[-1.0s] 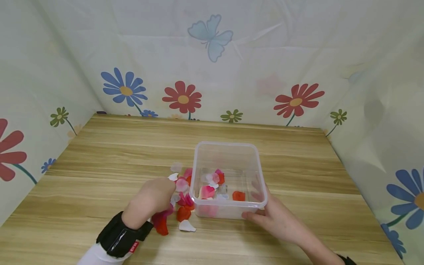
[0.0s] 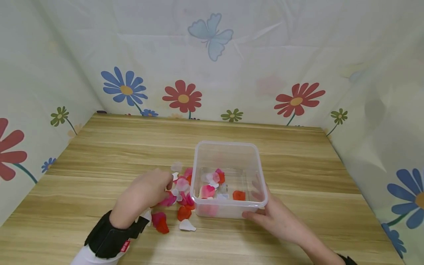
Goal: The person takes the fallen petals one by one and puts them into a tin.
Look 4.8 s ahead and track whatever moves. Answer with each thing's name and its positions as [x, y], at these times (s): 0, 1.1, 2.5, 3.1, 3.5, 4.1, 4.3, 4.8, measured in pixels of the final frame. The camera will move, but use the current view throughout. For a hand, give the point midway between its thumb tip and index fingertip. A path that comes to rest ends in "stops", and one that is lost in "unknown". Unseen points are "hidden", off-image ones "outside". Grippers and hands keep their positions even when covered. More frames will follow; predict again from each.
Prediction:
magenta petal: [166, 200] [198, 169] [208, 196] stops
left hand: [173, 192] [199, 170] [183, 177] [172, 189] [171, 192] stops

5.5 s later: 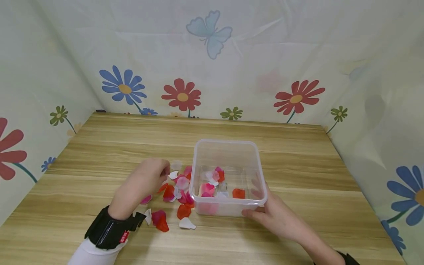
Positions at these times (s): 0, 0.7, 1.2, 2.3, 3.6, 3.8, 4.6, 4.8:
left hand: [174, 176] [176, 174] [173, 180] [186, 164] [203, 169] [192, 165] [171, 184] [171, 186]

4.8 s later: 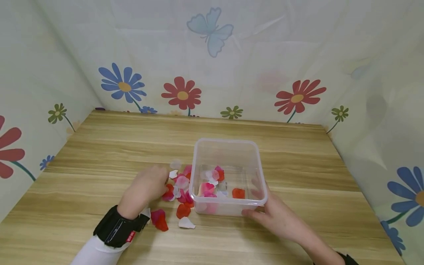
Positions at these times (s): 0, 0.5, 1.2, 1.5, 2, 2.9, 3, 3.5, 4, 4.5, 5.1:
red petal: [168, 193] [166, 194] [165, 189] [167, 182] [165, 181] [172, 165] [173, 163] [171, 166] [169, 168] [168, 170] [171, 172]
left hand: [170, 185] [171, 186] [172, 181] [175, 175] [174, 173] [179, 168] [180, 166] [181, 169] [178, 171] stops

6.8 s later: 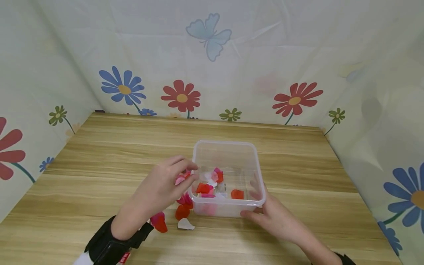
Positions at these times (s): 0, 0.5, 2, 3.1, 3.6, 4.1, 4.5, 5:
red petal: [161, 226] [161, 226] [163, 219] [178, 194] [195, 184] [201, 183] [203, 188] [203, 188]
left hand: [202, 176] [187, 182] [172, 218] [186, 197] [200, 186] [209, 184] [202, 179] [185, 183]

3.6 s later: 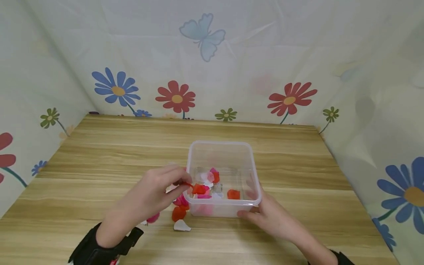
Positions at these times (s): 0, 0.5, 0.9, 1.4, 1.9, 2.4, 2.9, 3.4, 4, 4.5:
red petal: [190, 185] [196, 184] [199, 189] stops
white petal: [182, 226] [182, 226] [182, 226] [182, 226] [182, 226] [182, 226] [181, 224] [169, 195] [174, 178] [193, 174]
left hand: [195, 187] [204, 185] [197, 181] [180, 184] [185, 215] [185, 221] [183, 218] [170, 199] [175, 178] [193, 173]

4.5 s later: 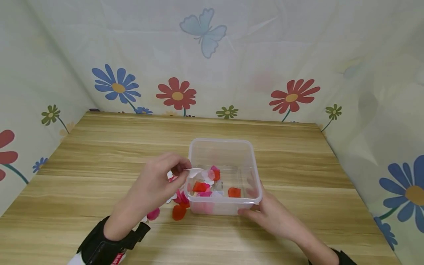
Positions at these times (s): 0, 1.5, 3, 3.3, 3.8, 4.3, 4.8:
white petal: [194, 172] [197, 183] stops
pale pink petal: hidden [177, 181] [179, 160] [190, 163] [200, 174] [202, 179] [202, 179]
left hand: [194, 171] [182, 175] [182, 158] [192, 161] [201, 168] [186, 169] [177, 187]

